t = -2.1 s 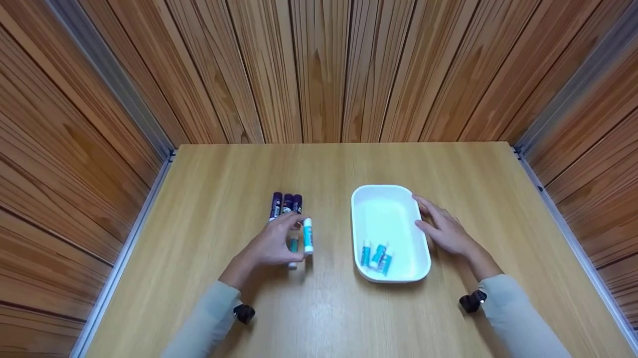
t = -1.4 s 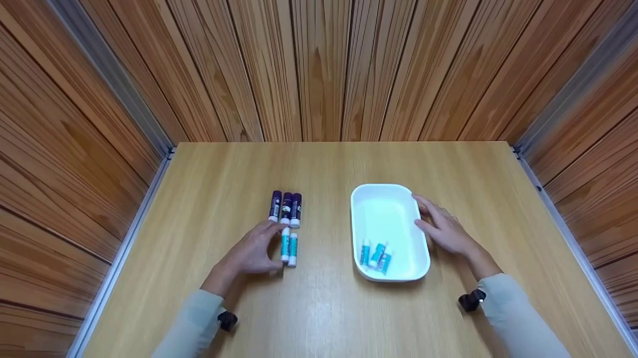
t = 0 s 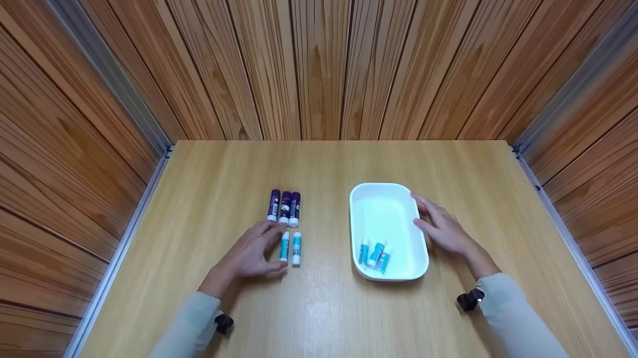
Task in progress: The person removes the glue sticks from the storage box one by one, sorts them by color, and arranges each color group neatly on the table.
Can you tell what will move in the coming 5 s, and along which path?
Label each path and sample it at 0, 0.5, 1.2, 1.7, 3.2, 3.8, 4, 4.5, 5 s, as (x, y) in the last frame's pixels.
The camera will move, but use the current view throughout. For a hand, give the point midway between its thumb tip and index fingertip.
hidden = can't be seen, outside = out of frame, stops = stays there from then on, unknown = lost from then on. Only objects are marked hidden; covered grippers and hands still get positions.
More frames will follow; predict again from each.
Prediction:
teal and white glue stick: (383, 261) (383, 261) (383, 261) (383, 261) (383, 261) (388, 258) (393, 255) (395, 258) (401, 257)
left hand: (293, 245) (307, 232) (349, 233) (378, 239) (397, 258) (401, 260) (406, 258) (402, 259) (410, 257)

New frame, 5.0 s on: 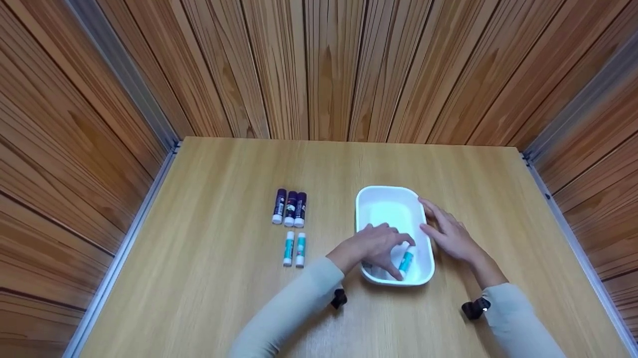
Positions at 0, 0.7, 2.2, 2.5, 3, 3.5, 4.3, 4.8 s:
teal and white glue stick: (406, 262) (407, 249) (345, 233) (328, 233) (298, 234) (281, 247) stops
left hand: (415, 263) (416, 250) (352, 233) (336, 232) (305, 234) (288, 244) (289, 248) (293, 248)

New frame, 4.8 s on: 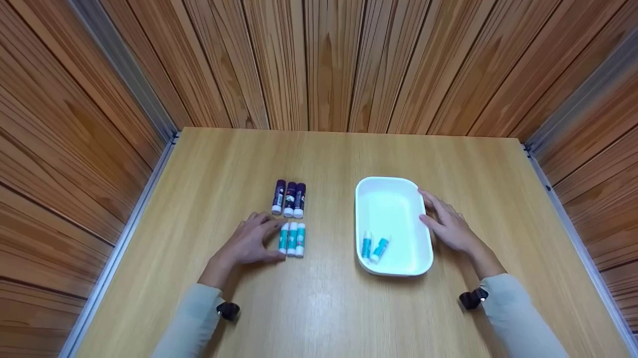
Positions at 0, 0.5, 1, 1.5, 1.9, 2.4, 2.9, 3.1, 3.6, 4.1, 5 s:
teal and white glue stick: (380, 249) (380, 249) (380, 249) (380, 249) (380, 249) (380, 249) (380, 249) (380, 249) (389, 251) (398, 254) (404, 263)
teal and white glue stick: (366, 246) (366, 246) (366, 246) (366, 246) (366, 246) (366, 246) hidden hidden hidden hidden (387, 256)
left hand: (292, 238) (293, 231) (308, 230) (334, 229) (354, 230) (381, 236) (409, 240) (415, 241) (420, 244) (419, 243) (402, 257)

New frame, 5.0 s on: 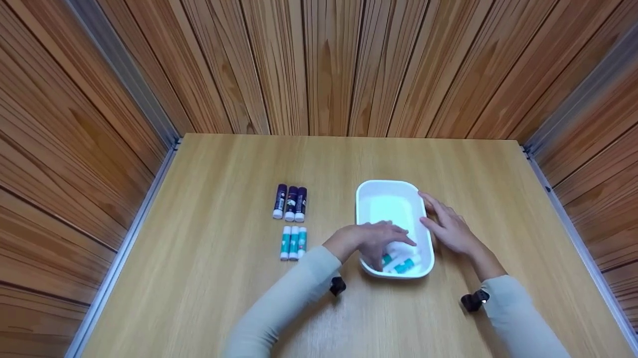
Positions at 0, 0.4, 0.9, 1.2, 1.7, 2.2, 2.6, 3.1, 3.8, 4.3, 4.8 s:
teal and white glue stick: (406, 266) (403, 265) (404, 265) (405, 264) (407, 262) (411, 258) (407, 255) (403, 248) (381, 236) (360, 231) (338, 230)
left hand: (404, 260) (396, 260) (405, 261) (408, 263) (412, 262) (415, 258) (412, 256) (409, 249) (386, 236) (367, 232) (344, 231)

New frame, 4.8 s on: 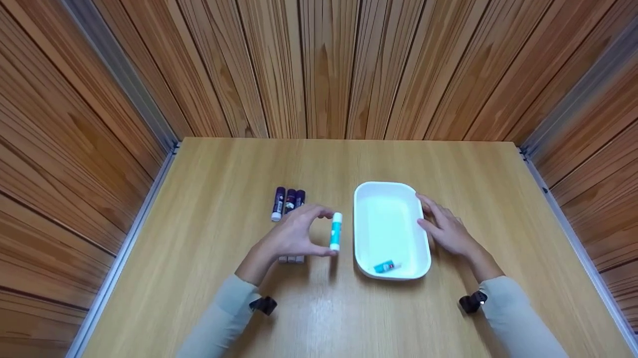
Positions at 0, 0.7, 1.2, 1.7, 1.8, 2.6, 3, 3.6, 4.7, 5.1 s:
teal and white glue stick: (336, 232) (295, 234) (281, 239) stops
left hand: (342, 233) (300, 235) (286, 239) (281, 245) (281, 245) (283, 245) (284, 241) (297, 232) (347, 236) (369, 239)

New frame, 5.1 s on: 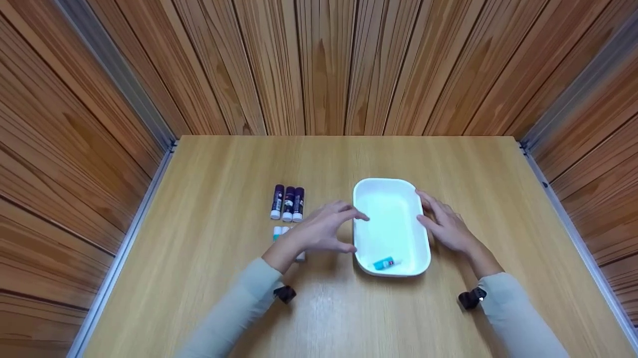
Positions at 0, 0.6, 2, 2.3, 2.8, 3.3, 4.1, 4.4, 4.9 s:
teal and white glue stick: (386, 264) (386, 264) (391, 262) (398, 257) (400, 255) (400, 249) (382, 240) (369, 239) (340, 244)
left hand: (368, 236) (392, 251) (397, 261) (403, 258) (407, 256) (407, 250) (388, 241) (375, 241) (347, 243)

